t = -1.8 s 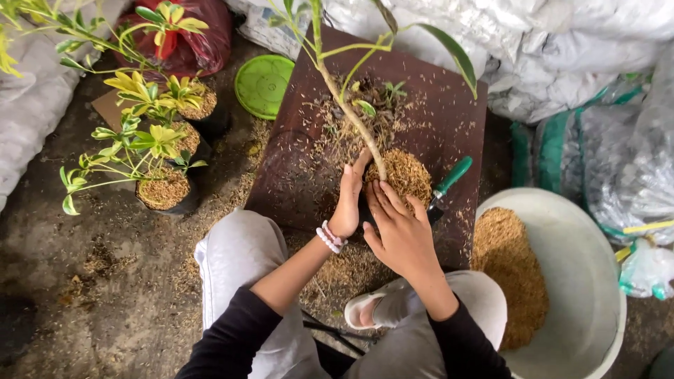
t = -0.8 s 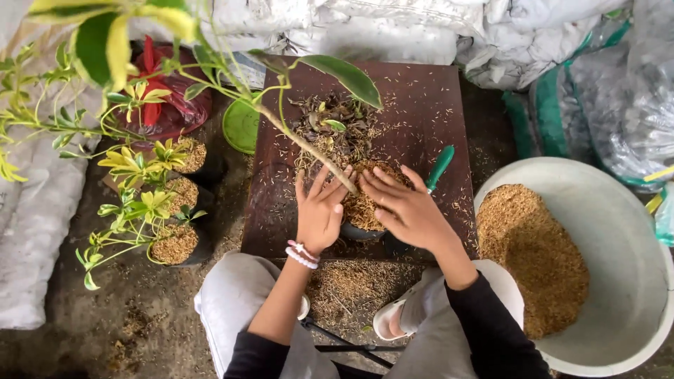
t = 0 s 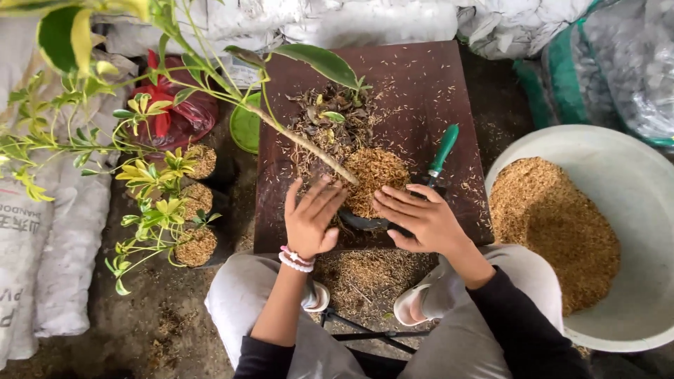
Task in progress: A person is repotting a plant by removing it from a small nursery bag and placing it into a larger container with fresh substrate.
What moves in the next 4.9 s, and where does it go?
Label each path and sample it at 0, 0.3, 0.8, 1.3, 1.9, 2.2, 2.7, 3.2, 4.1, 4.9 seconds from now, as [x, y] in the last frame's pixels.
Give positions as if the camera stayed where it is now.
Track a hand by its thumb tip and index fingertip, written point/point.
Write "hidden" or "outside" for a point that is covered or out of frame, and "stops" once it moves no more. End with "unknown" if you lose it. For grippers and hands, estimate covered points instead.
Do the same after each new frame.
green-handled trowel: [435, 169] [435, 169] [435, 169] [435, 169] [435, 169] [435, 177] [505, 167] [415, 178] [425, 184] [425, 224]
left hand: [340, 232]/[348, 193] [371, 252]/[377, 210] [380, 245]/[381, 203] [370, 245]/[375, 200] [222, 191]/[223, 152] [217, 182]/[235, 155] [239, 183]/[261, 157] [270, 185]/[292, 165] [342, 186]/[339, 168] [390, 214]/[340, 173]
right hand: [386, 228]/[372, 204] [398, 194]/[391, 189] [393, 206]/[385, 165] [375, 209]/[373, 163] [449, 158]/[434, 138] [438, 167]/[431, 165] [558, 191]/[529, 155] [428, 214]/[399, 185] [438, 220]/[419, 195] [454, 262]/[429, 231]

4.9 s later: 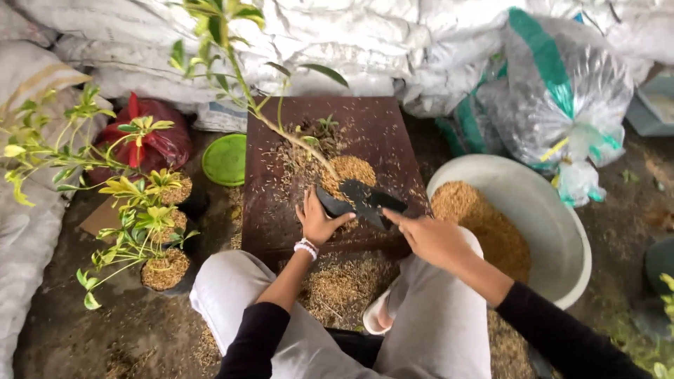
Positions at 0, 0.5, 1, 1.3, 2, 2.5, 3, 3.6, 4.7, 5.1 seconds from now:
green-handled trowel: [383, 211] [385, 213] [392, 189] [382, 183] [382, 174] [393, 177] [347, 210] [331, 211] [378, 196] [373, 192]
left hand: [355, 217]/[313, 188] [354, 214]/[314, 188] [355, 213]/[314, 188] [350, 216]/[312, 187] [358, 214]/[319, 179] [358, 215]/[321, 178] [353, 213]/[320, 182] [367, 227]/[331, 208] [353, 216]/[320, 176] [354, 217]/[321, 177]
right hand: [406, 229]/[386, 212] [406, 230]/[387, 215] [411, 205]/[391, 188] [393, 198]/[376, 185] [401, 190]/[382, 177] [417, 195]/[399, 179] [365, 221]/[352, 206] [330, 237]/[329, 216] [398, 216]/[376, 199] [391, 211]/[374, 196]

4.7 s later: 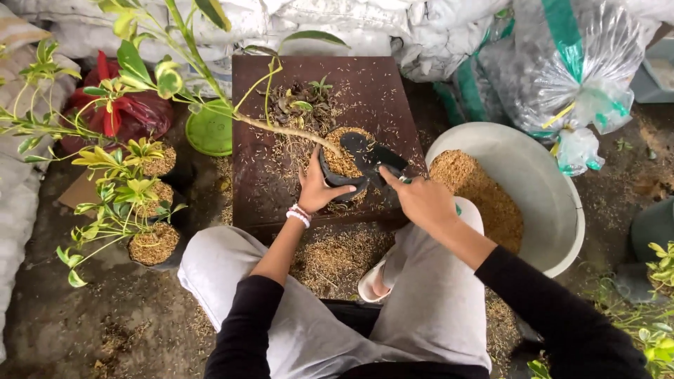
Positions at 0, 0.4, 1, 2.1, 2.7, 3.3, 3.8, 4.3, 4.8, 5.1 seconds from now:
green-handled trowel: [384, 165] [378, 161] [384, 150] [386, 174] [386, 174] [386, 174] [386, 174] [386, 174] [408, 131] [377, 151]
left hand: [356, 186]/[320, 144] [356, 187]/[321, 145] [357, 190]/[322, 145] [312, 162]/[313, 146] [318, 161]/[317, 141] [308, 153]/[308, 145] [312, 160]/[310, 154] [343, 175]/[325, 156] [351, 194]/[317, 149] [351, 197]/[316, 149]
right hand: [404, 187]/[381, 169] [397, 181]/[379, 165] [402, 171]/[382, 154] [377, 181]/[381, 174] [384, 188]/[372, 184] [382, 124]/[369, 115] [377, 88]/[385, 88] [391, 171]/[399, 165] [423, 156]/[412, 134] [407, 170]/[391, 153]

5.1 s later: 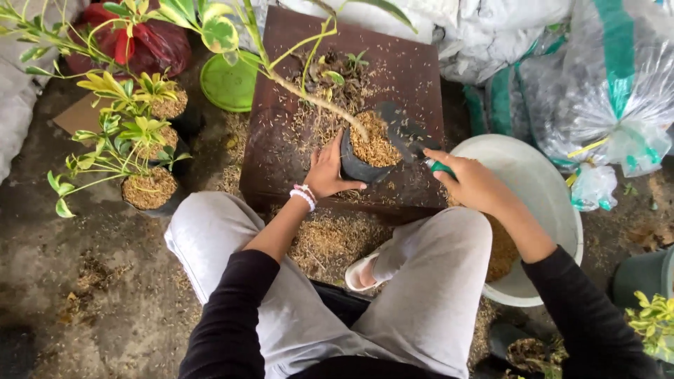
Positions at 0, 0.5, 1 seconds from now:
green-handled trowel: [416, 147] [423, 143] [431, 160]
tall plant in black nursery bag: [372, 147] [376, 146] [401, 139]
left hand: [369, 186]/[343, 126] [367, 188]/[344, 129] [330, 153]/[332, 151]
right hand: [441, 175]/[428, 152] [443, 173]/[426, 149] [426, 165]/[434, 153]

